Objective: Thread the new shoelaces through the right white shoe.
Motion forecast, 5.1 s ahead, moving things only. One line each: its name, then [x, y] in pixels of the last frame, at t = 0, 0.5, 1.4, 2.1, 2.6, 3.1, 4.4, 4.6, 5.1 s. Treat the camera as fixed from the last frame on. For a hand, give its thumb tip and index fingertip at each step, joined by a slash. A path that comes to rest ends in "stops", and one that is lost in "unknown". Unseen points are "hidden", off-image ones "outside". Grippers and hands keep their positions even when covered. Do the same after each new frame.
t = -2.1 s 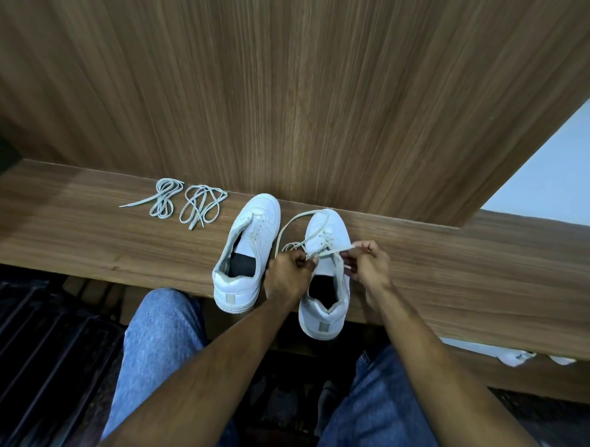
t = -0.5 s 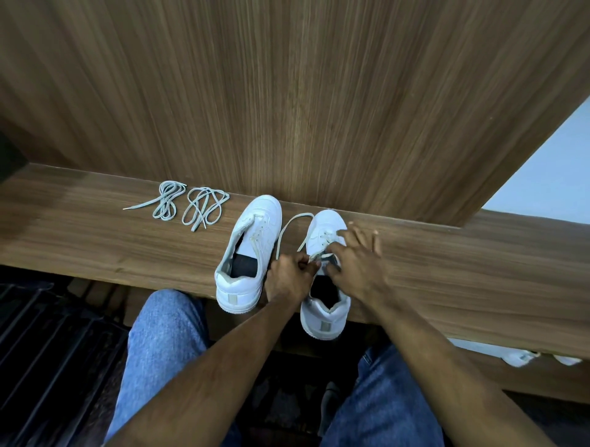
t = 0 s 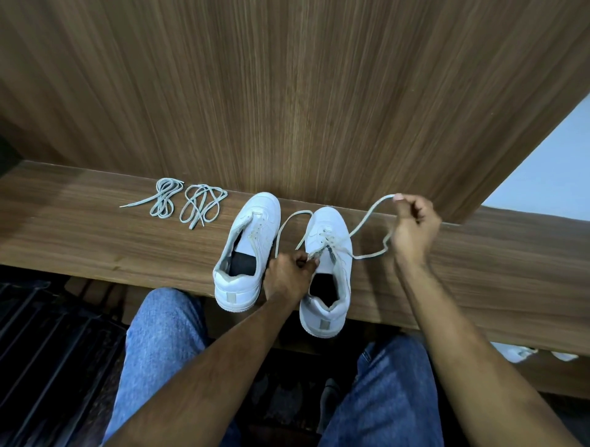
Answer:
old off-white shoelace: [337, 239] [325, 242] [321, 239] [318, 236] [321, 237] [318, 221] [308, 225] [307, 226] [310, 236]
left hand: [319, 255]/[310, 257] [313, 256]/[308, 263] [309, 233]/[311, 233] [297, 208]/[299, 204] [324, 231]/[322, 225] [323, 218]/[319, 212] [329, 238]/[323, 236] [326, 234]/[323, 235] [318, 222]/[306, 223]
right hand: [398, 197]/[395, 197] [340, 256]/[337, 252] [344, 257]/[339, 258] stops

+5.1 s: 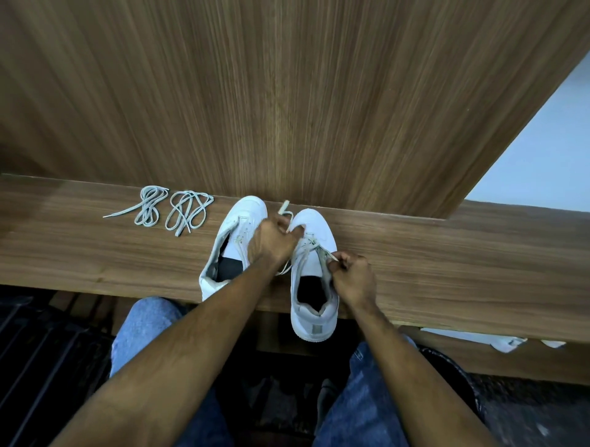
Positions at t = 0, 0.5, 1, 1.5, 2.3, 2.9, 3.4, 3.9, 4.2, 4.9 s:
old off-white shoelace: [296, 238] [301, 240] [302, 241] [307, 239] [321, 234] [312, 238] [326, 246] [327, 238] [329, 245] [328, 248]
left hand: [304, 224]/[292, 225] [303, 255]/[296, 260] [300, 255]/[294, 254] [299, 255]/[294, 253] [302, 256]/[292, 253] [300, 256]/[294, 254] [299, 256]/[295, 255] [299, 255]/[295, 252] [296, 255]/[294, 253] [311, 251]/[308, 239]
right hand: [330, 258]/[327, 258] [324, 256]/[324, 234] [328, 242]/[326, 235] [330, 224]/[324, 226] [360, 199]/[354, 196] [327, 218]/[323, 225] [306, 258]/[308, 243] [347, 216]/[350, 211] [318, 257]/[324, 249] [328, 264]/[326, 270]

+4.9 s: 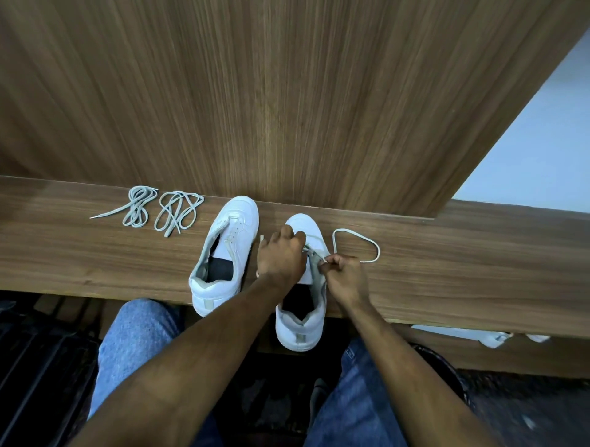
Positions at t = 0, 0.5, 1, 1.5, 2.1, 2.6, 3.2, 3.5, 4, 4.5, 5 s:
old off-white shoelace: [319, 247] [310, 246] [295, 241] [306, 242] [299, 239] [292, 232] [292, 244] [286, 245] [288, 240] stops
left hand: [302, 250]/[299, 238] [295, 239]/[301, 235] [264, 212]/[266, 206] [296, 233]/[301, 228] [303, 248]/[302, 237] [272, 192]/[275, 187] [281, 213]/[286, 211] [292, 222]/[281, 221] [290, 252]/[283, 261] stops
right hand: [319, 263]/[317, 269] [321, 263]/[318, 268] [322, 263]/[319, 266] [322, 263]/[320, 266] [320, 264]/[317, 271] [321, 264]/[320, 273] [320, 263]/[317, 271] [320, 264]/[318, 273] [313, 257]/[311, 241] [327, 244]/[325, 242] [298, 251]/[296, 249]

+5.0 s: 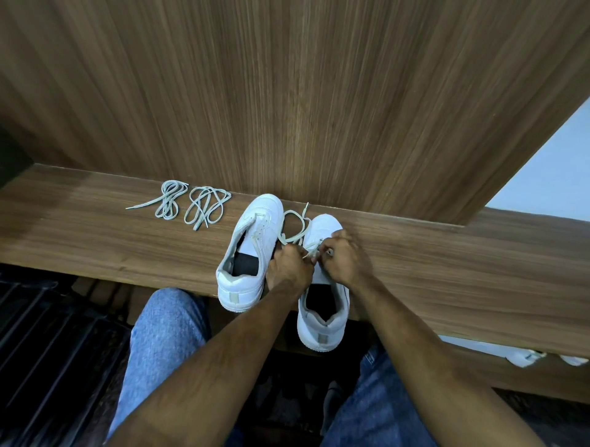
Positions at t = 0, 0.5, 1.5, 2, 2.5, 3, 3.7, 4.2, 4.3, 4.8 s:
old off-white shoelace: [309, 240] [317, 243] [317, 244] [327, 242] [337, 242] [323, 243] [324, 241] [352, 237] [336, 243] [324, 245]
right hand: [322, 251]/[320, 249] [345, 237]/[348, 217] [322, 251]/[323, 236] [352, 221]/[348, 222] [383, 200]/[388, 190] [328, 246]/[325, 247] [342, 245]/[338, 252] [354, 186]/[352, 190] [335, 216]/[333, 223] [341, 255]/[336, 258]

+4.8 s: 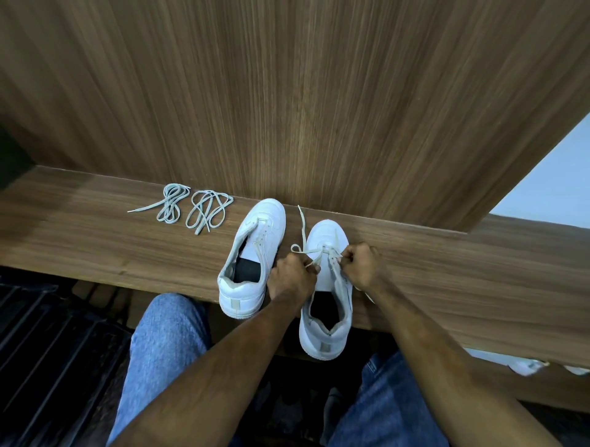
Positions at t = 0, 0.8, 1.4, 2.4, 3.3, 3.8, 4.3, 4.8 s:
white sneaker: [326, 288] [327, 290] [330, 291] [329, 292] [323, 276] stops
old off-white shoelace: [326, 251] [340, 246] [370, 239] [354, 264] [372, 267] [379, 268] [449, 278] [515, 414]
left hand: [319, 263]/[313, 263] [320, 264]/[313, 262] [320, 266]/[309, 267] [323, 267]/[311, 267] [312, 247]/[304, 252] [370, 279]/[380, 237] [446, 282]/[458, 285] [526, 424]/[524, 418]
right hand: [344, 261]/[339, 265] [341, 243]/[337, 245] [374, 212]/[370, 214] [360, 252]/[358, 254] [353, 292]/[353, 266] [373, 259]/[367, 249] [453, 262]/[444, 265] [520, 409]/[520, 412]

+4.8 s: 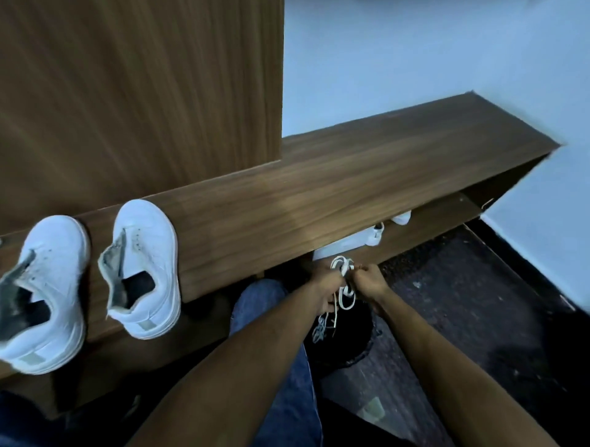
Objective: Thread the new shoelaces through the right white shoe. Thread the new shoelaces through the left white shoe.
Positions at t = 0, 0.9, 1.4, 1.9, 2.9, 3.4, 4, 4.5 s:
white sneaker: [141, 268] [141, 268] [141, 268] [141, 268] [175, 250] [172, 253] stops
new white shoelace: outside outside outside outside [103, 218] [132, 241] [146, 235] [105, 199]
left hand: [346, 286]/[349, 281] [147, 212]/[157, 207] outside outside [72, 226]/[72, 221] [65, 200]/[70, 197] outside [67, 214]/[80, 198]
right hand: [347, 277]/[344, 280] [189, 216]/[182, 220] [23, 286]/[17, 249] [22, 303]/[21, 272] [153, 270]/[159, 258] [94, 208]/[81, 191] [159, 215]/[150, 212] outside

